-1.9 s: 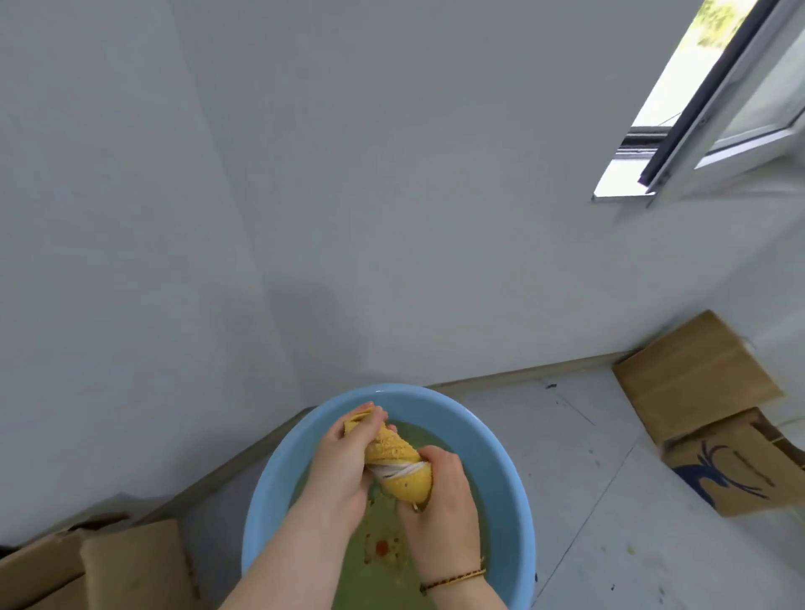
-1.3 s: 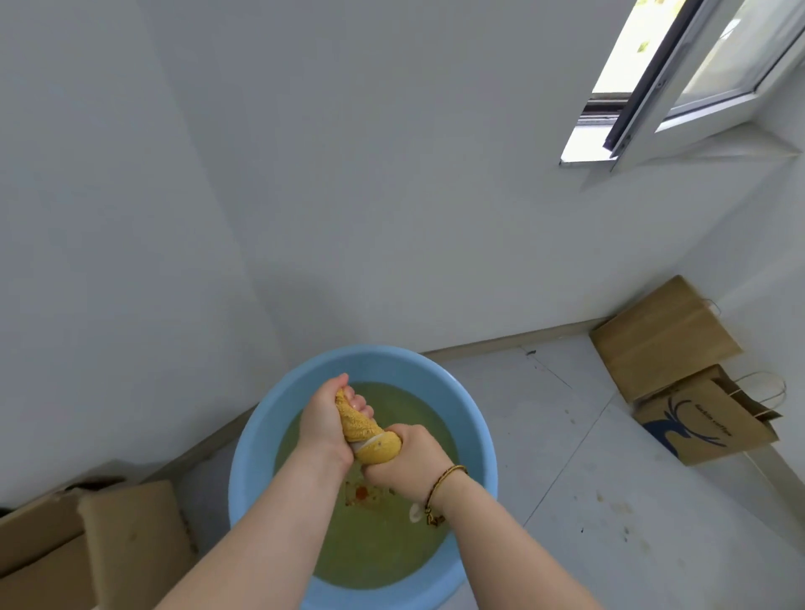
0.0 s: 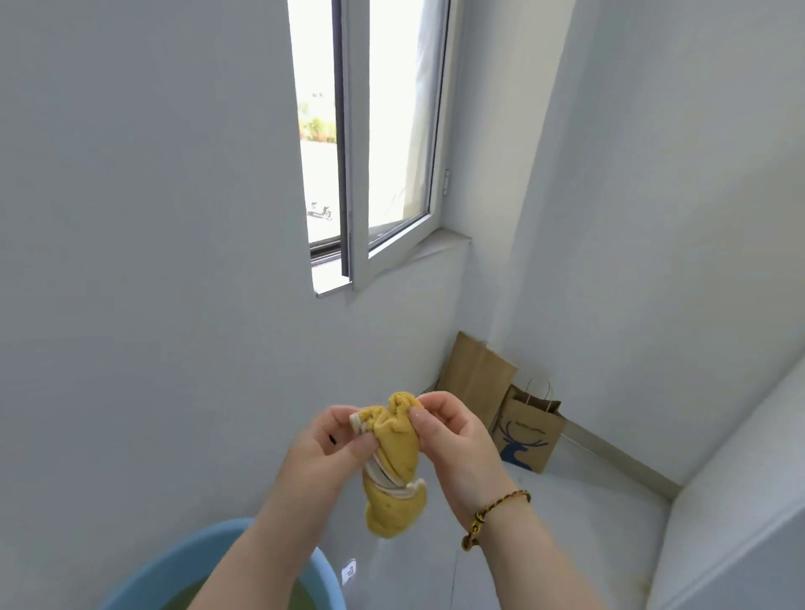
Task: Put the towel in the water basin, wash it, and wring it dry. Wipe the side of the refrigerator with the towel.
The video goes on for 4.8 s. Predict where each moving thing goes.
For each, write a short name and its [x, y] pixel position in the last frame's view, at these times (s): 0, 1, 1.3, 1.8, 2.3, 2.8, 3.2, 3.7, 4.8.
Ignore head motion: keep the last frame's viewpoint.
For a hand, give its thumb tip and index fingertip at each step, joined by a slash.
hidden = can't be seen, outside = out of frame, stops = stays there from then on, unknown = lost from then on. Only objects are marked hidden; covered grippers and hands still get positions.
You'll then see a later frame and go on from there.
yellow towel with white trim: [392, 463] outside outside outside outside outside outside outside outside
left hand: [373, 441]/[375, 423] outside outside [782, 284]/[781, 264] outside outside outside outside outside
right hand: [406, 415]/[401, 413] outside outside outside outside outside outside outside outside

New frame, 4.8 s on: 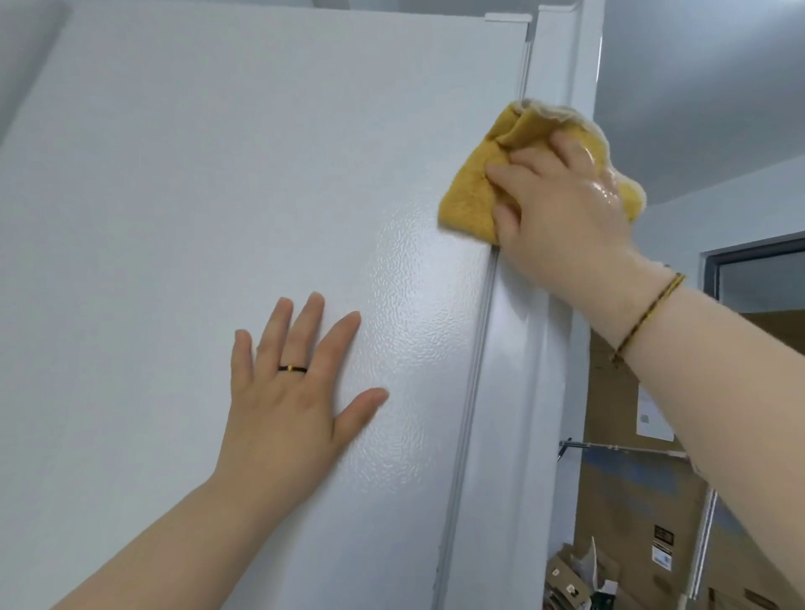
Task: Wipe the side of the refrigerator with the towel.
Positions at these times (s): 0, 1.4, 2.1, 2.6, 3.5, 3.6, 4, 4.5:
yellow towel with white trim: [528, 170] [513, 337] [488, 518] outside outside outside outside outside
left hand: [376, 368]/[341, 316] [386, 396]/[348, 299] outside/[302, 563] outside/[292, 580] outside outside outside outside
right hand: [497, 192]/[488, 156] [494, 380]/[487, 334] [448, 567]/[460, 487] outside outside outside outside outside

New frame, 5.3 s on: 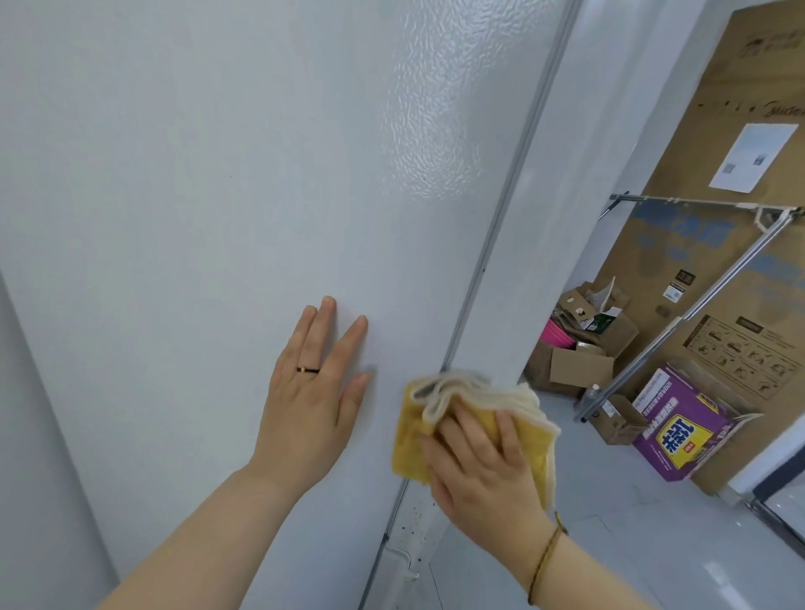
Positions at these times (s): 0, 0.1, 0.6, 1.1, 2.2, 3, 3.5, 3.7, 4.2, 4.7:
yellow towel with white trim: [473, 434] [479, 442] [478, 404] [459, 410] [431, 463] [441, 476] [422, 492] [442, 458] [453, 415] [422, 482]
left hand: [364, 359]/[355, 312] [366, 381]/[356, 334] [387, 419]/[375, 369] [373, 453]/[374, 407] [332, 482]/[339, 438] [319, 487]/[334, 438] [325, 488]/[334, 441] [327, 487]/[332, 441] [330, 486]/[334, 440] [338, 475]/[332, 442]
right hand: [441, 441]/[428, 414] [447, 454]/[442, 431] [458, 414]/[450, 383] [441, 422]/[435, 392] [391, 470]/[395, 431] [404, 486]/[400, 444] [415, 514]/[424, 479] [418, 479]/[438, 446] [429, 439]/[446, 389] [412, 504]/[416, 458]

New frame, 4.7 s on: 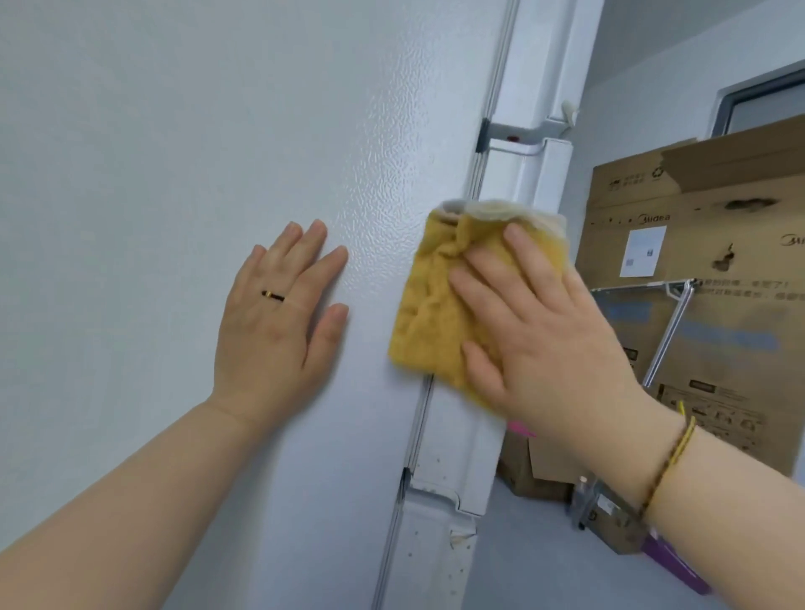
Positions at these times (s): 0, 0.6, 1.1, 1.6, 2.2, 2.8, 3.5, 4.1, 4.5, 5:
yellow towel with white trim: [472, 296] [457, 391] [444, 470] [440, 522] outside outside outside outside outside outside
left hand: [343, 287]/[334, 240] [338, 295]/[331, 238] [337, 295]/[329, 238] [338, 295]/[331, 240] [312, 527]/[305, 464] [307, 532]/[298, 470] [307, 526]/[294, 461] [306, 524]/[292, 459] [307, 523]/[289, 457] outside
right hand: [460, 334]/[457, 267] [451, 411]/[456, 367] [422, 508]/[429, 482] [416, 538]/[413, 521] outside outside outside outside outside outside

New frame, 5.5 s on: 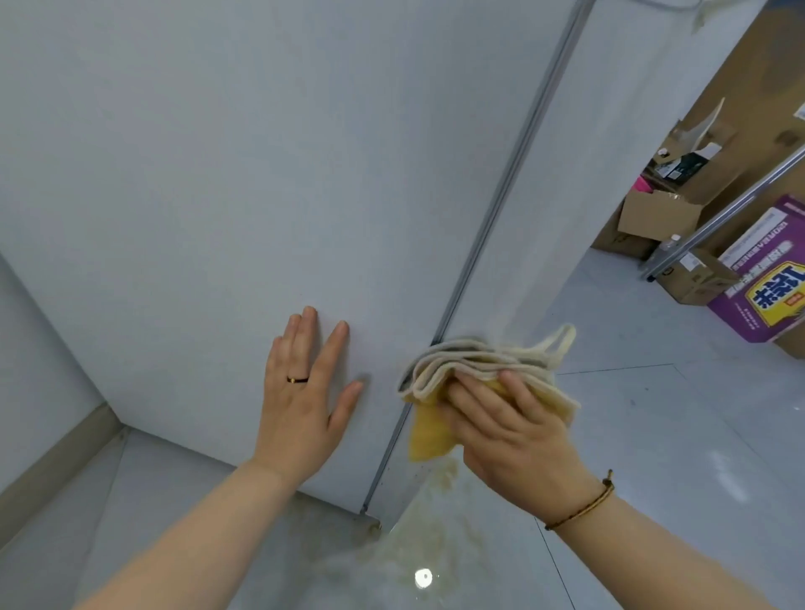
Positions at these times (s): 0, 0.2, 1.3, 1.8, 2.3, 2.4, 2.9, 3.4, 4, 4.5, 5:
yellow towel with white trim: [478, 387] [484, 364] [395, 492] [395, 482] [387, 508] [382, 514] [406, 486] [397, 502] [458, 402] [415, 468] [460, 438]
left hand: [358, 371]/[348, 316] [350, 382]/[336, 330] [333, 434]/[332, 389] [334, 450]/[329, 397] [337, 452]/[335, 405] [337, 452]/[336, 405] [337, 450]/[333, 401] [343, 466]/[329, 407] [337, 452]/[332, 403] [344, 455]/[324, 414] [341, 438]/[323, 390]
right hand: [475, 404]/[446, 381] [461, 387]/[441, 349] [396, 505]/[386, 478] [388, 498]/[384, 472] [388, 534]/[363, 504] [377, 540]/[351, 519] [409, 489]/[395, 479] [400, 527]/[395, 509] [440, 416]/[427, 407] [416, 477]/[392, 471] [440, 447]/[425, 437]

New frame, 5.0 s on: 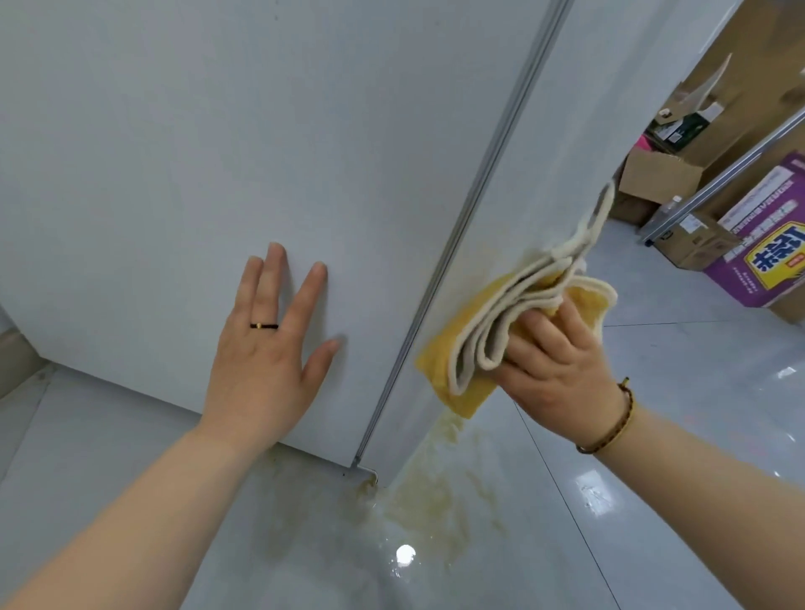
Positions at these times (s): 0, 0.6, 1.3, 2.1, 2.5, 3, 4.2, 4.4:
yellow towel with white trim: [516, 321] [411, 409] outside hidden hidden hidden outside outside
left hand: [338, 326]/[312, 261] [328, 334]/[317, 273] outside unknown
right hand: [482, 340]/[465, 320] [392, 426]/[388, 409] outside unknown

